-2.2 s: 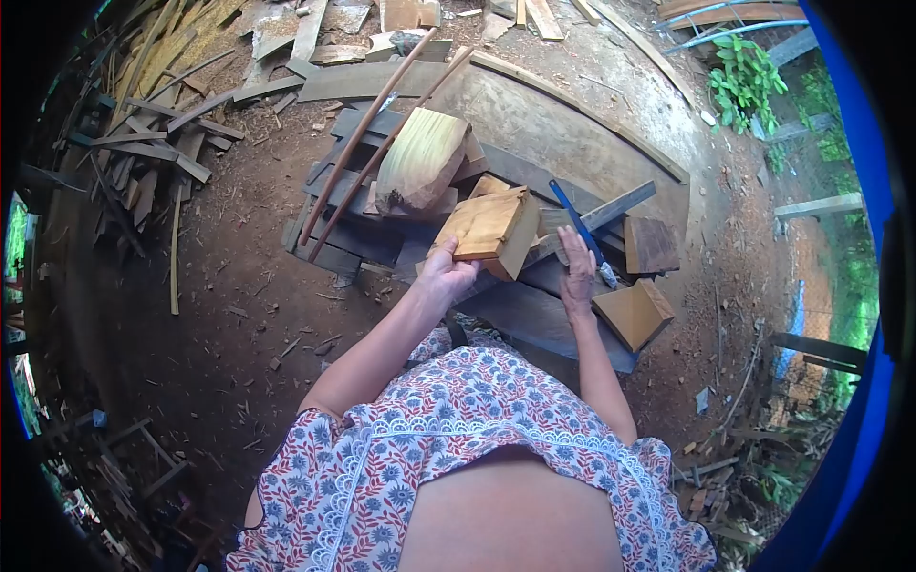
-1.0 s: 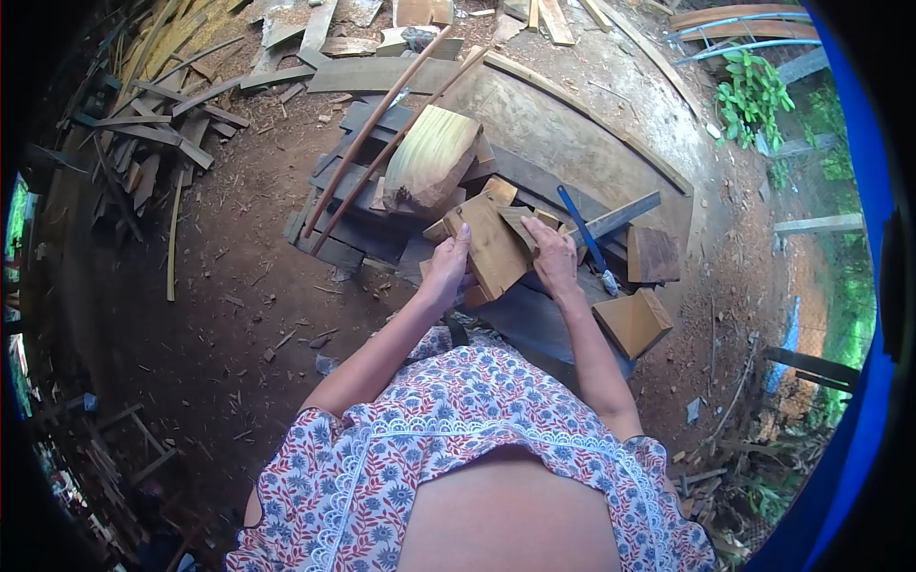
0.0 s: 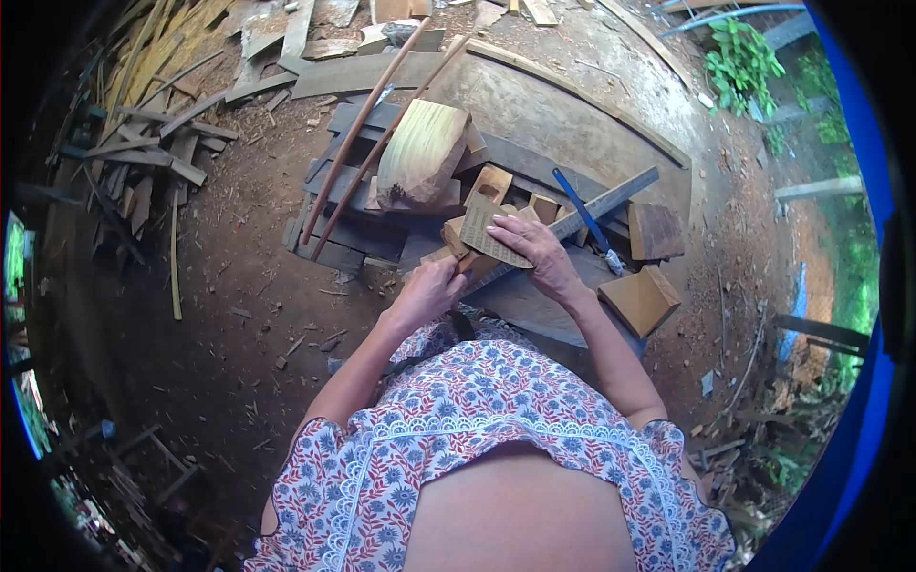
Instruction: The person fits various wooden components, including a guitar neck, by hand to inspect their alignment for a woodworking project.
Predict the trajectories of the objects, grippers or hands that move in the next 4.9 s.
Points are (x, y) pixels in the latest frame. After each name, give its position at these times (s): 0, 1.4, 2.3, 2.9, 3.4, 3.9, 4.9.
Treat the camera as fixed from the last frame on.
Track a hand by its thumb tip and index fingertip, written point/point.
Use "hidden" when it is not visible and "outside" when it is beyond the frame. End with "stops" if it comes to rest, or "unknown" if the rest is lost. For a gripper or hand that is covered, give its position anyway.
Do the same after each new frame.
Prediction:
small stool-shaped wooden block: (464, 243) (523, 124) stops
sandpaper sheet: (492, 230) hidden (657, 351) (609, 239) (551, 278) (516, 195) (609, 271)
triangular slotted wooden block: (640, 300) (640, 300) (615, 261) (516, 236) (515, 231) (505, 247) (535, 239)
left hand: (466, 277)/(452, 274) (651, 270)/(650, 240) (618, 254)/(590, 249) (514, 244)/(481, 242) (518, 268)/(495, 236) (470, 260)/(486, 288) (504, 251)/(517, 263)

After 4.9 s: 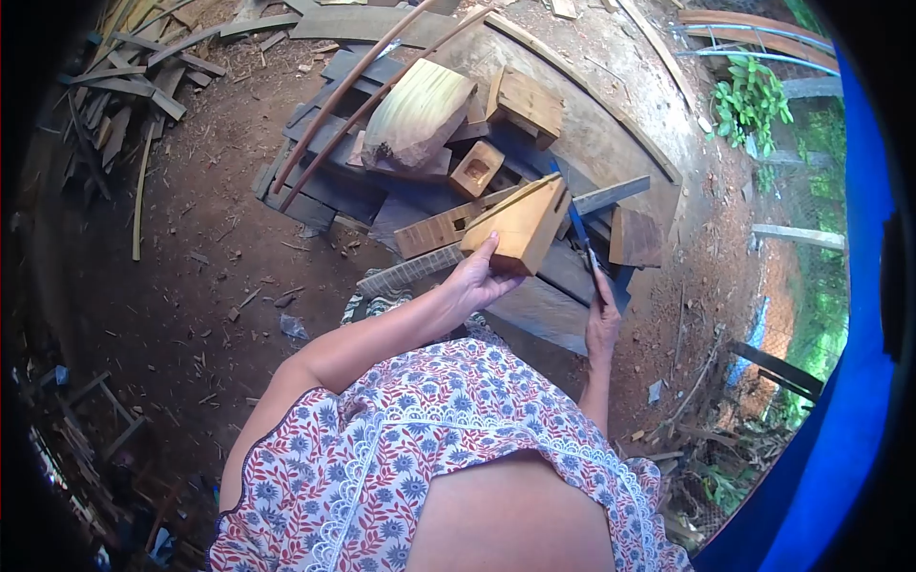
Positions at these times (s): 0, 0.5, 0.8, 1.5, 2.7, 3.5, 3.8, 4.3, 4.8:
sandpaper sheet: (594, 272) (523, 202) (550, 263) (521, 262) (516, 202) (448, 117) (480, 193) (481, 167) (505, 203)
triangular slotted wooden block: (521, 225) (492, 218) (506, 229) (490, 224) (464, 183) (459, 186) (447, 170) (448, 178) (456, 177)
left hand: (490, 233)/(500, 247) (507, 224)/(471, 187) (506, 240)/(477, 204) (478, 263)/(468, 225) (455, 239)/(452, 201) (452, 242)/(447, 199) stops
right hand: (593, 296)/(594, 268) (539, 244)/(526, 209) (557, 290)/(544, 262) (527, 294)/(525, 262) (532, 237)/(527, 201) (470, 144)/(445, 123) (503, 219)/(475, 207) (501, 191)/(480, 169) (527, 227)/(507, 202)

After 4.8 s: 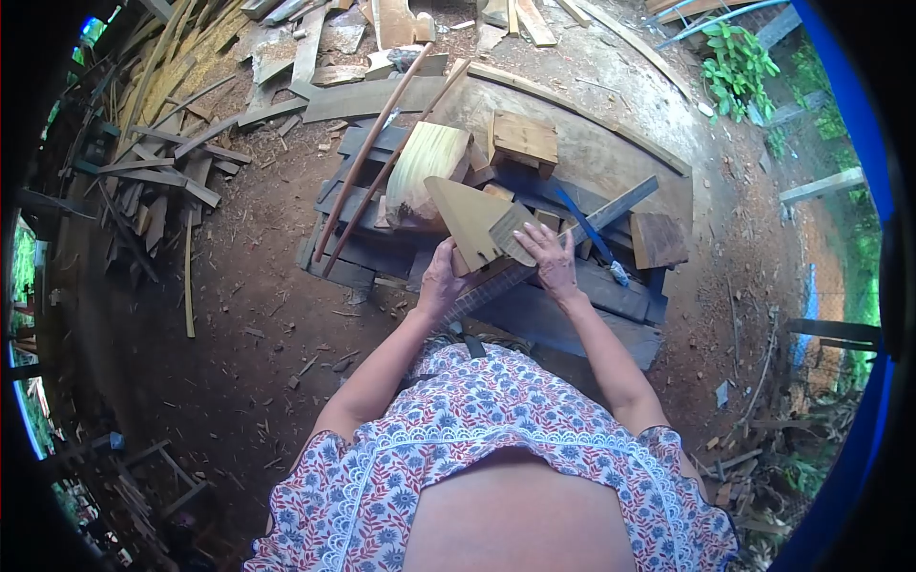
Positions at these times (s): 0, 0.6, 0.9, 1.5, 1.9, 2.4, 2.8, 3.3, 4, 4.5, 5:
sandpaper sheet: (517, 233) (599, 306) (635, 332) (686, 338) (674, 288) (638, 330) (645, 409) (617, 336) (574, 321) (494, 329) (511, 310)
triangular slotted wooden block: (471, 220) (514, 206) (606, 148) (587, 155) stops
blue blade with wrapped handle: (593, 233) (593, 233) (593, 233) (593, 233) (593, 233) (593, 233) (610, 214) (433, 150) (423, 170) stops
long gray wooden slat: (512, 273) (512, 273) (512, 273) (512, 273) (512, 273) (512, 273) (512, 273) (512, 273) (540, 264) (551, 280) (556, 280)
left hand: (479, 274)/(458, 238) (512, 242)/(492, 214) (614, 165)/(596, 146) (612, 169)/(598, 148) (527, 272)/(517, 283) (614, 256)/(607, 259) (619, 225)/(621, 234) (433, 169)/(421, 160) (434, 343)/(421, 325) (438, 322)/(447, 346) (441, 329)/(465, 353)
right hand: (542, 251)/(517, 232) (598, 338)/(602, 310) (631, 357)/(639, 335) (686, 354)/(688, 339) (679, 306)/(678, 289) (639, 352)/(643, 332) (635, 421)/(636, 420) (617, 355)/(620, 340) (578, 340)/(584, 318) (516, 345)/(499, 328) (533, 324)/(511, 314)

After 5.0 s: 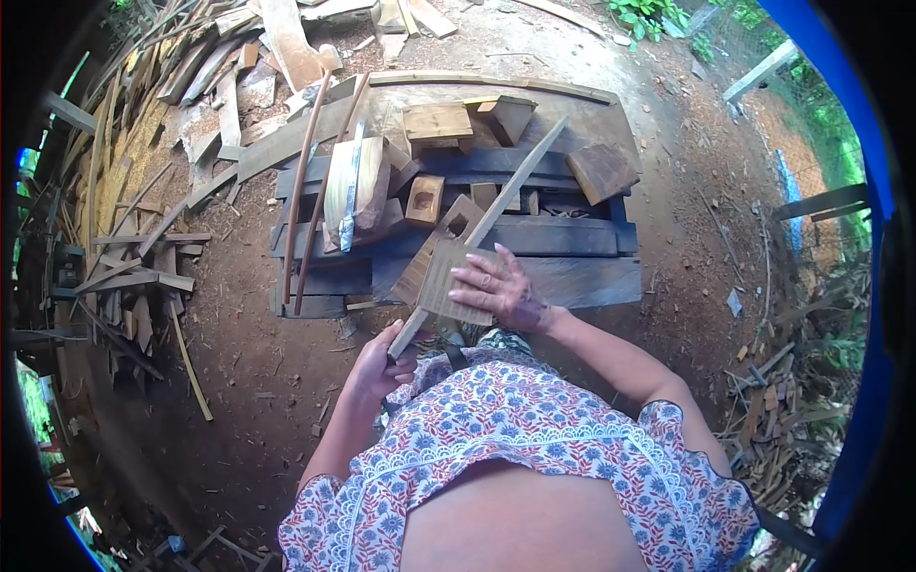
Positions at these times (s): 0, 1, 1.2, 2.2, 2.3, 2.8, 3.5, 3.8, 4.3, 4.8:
sandpaper sheet: (455, 280) (575, 122) (516, 127) (558, 135) (570, 135) (466, 136) (549, 138) (574, 133) (573, 135) (372, 232)
long gray wooden slat: (479, 233) (473, 234) (464, 252) (469, 242) (471, 243) (450, 218) (456, 215) (459, 222) (450, 224) (427, 206)
left hand: (397, 321)/(428, 336) (387, 305)/(416, 315) (373, 300)/(395, 307) (359, 311)/(382, 313) (360, 311)/(386, 313) (362, 273)/(358, 263) (368, 275)/(359, 254) (375, 277)/(362, 260) (358, 277)/(351, 269) (308, 296)/(262, 256)
right hand: (484, 286)/(455, 283) (578, 128)/(565, 116) (547, 138)/(522, 119) (569, 145)/(547, 132) (576, 137)/(563, 128) (509, 146)/(479, 123) (572, 150)/(549, 137) (584, 133)/(570, 123) (582, 144)/(565, 127) (417, 239)/(382, 224)

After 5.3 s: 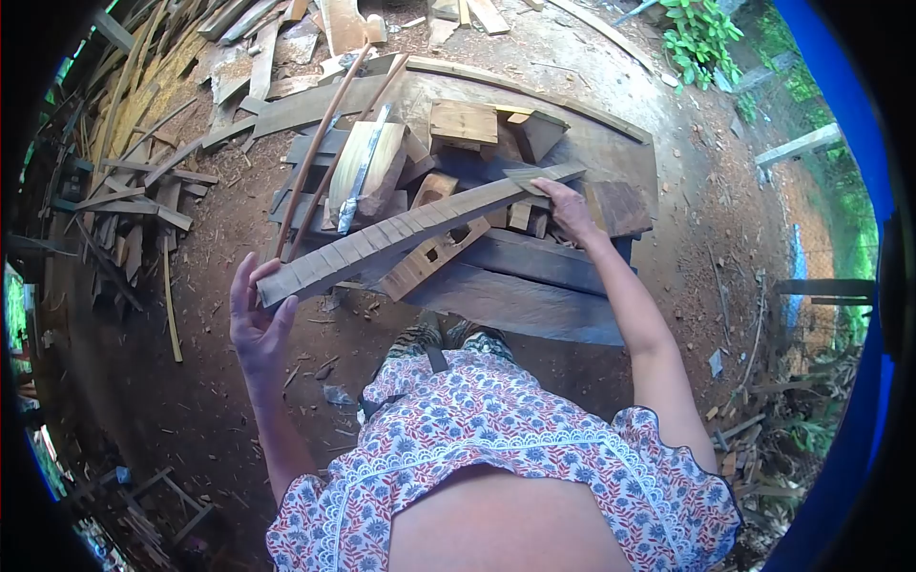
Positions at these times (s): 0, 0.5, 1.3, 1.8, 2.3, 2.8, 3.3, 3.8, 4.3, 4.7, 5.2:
sandpaper sheet: (528, 182) (570, 169) (390, 228) (574, 166) (541, 161) (561, 201) (527, 278) (528, 307) (520, 309) (447, 303) (494, 233)
long gray wooden slat: (422, 223) (428, 228) (431, 225) (447, 230) (436, 236) (436, 237) (441, 217) stops
wooden piece with square holes: (434, 255) (434, 255) (434, 255) (434, 255) (434, 255) (434, 255) (434, 255) (434, 255) (443, 256) (451, 264) (446, 284)
left hand: (294, 300)/(251, 253) (277, 298)/(258, 283) (288, 302)/(270, 269) (299, 314)/(281, 286) (306, 315)/(292, 294) (306, 323)/(299, 302) (295, 286)/(316, 297) (359, 300)/(348, 296) (426, 301)/(406, 271) (427, 276)/(442, 290) (419, 291)/(434, 299)
right hand: (556, 197)/(535, 179) (584, 174)/(572, 163) (431, 235)/(407, 224) (585, 168)/(573, 160) (570, 183)/(553, 162) (569, 225)/(566, 200) (539, 303)/(536, 280) (539, 327)/(536, 306) (528, 329)/(525, 305) (465, 325)/(449, 301) (514, 255)/(495, 230)

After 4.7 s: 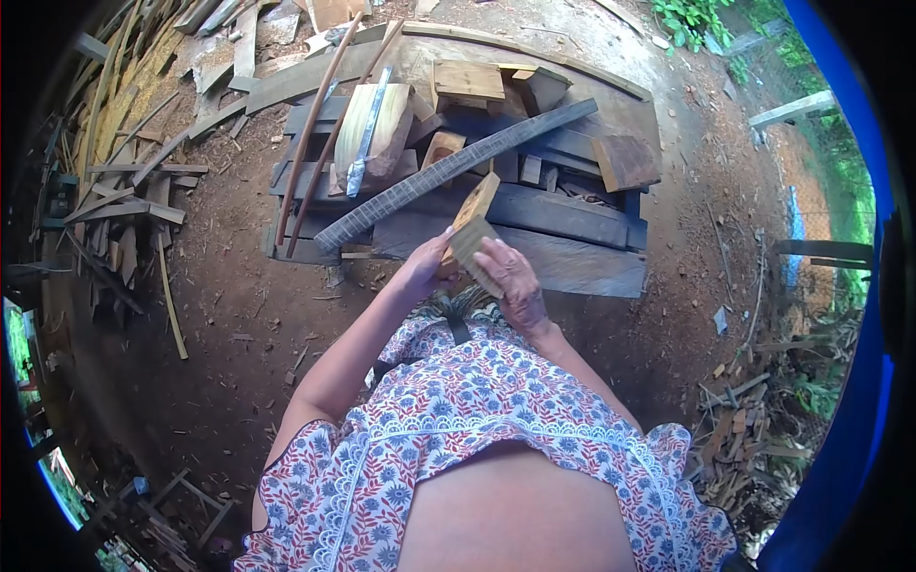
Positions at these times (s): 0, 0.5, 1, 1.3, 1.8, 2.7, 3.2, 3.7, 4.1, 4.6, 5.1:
sandpaper sheet: (477, 253) (511, 185) (477, 252) (455, 257) (523, 212) (519, 236) (466, 272) (485, 241) (558, 247) (582, 291) (649, 271)
wooden piece with square holes: (471, 217) (466, 239) (460, 253) (459, 254) (467, 255) (472, 268) (471, 246) (468, 247) (453, 172) (438, 137) (438, 137)
left hand: (450, 228)/(466, 243) (442, 245)/(457, 254) (425, 257)/(451, 257) (423, 258)/(450, 257) (442, 252)/(462, 264) (446, 272)/(458, 280) (437, 256)/(448, 260) (441, 257)/(450, 267) (426, 195)/(435, 200) (493, 183)/(482, 168) (618, 171)/(604, 187)
right hand: (496, 275)/(481, 249) (532, 207)/(512, 182) (497, 261)/(467, 253) (489, 263)/(450, 256) (551, 240)/(530, 206) (543, 254)/(518, 234) (500, 281)/(468, 270) (509, 256)/(479, 245) (566, 264)/(555, 232) (584, 311)/(586, 281) (651, 293)/(652, 270)

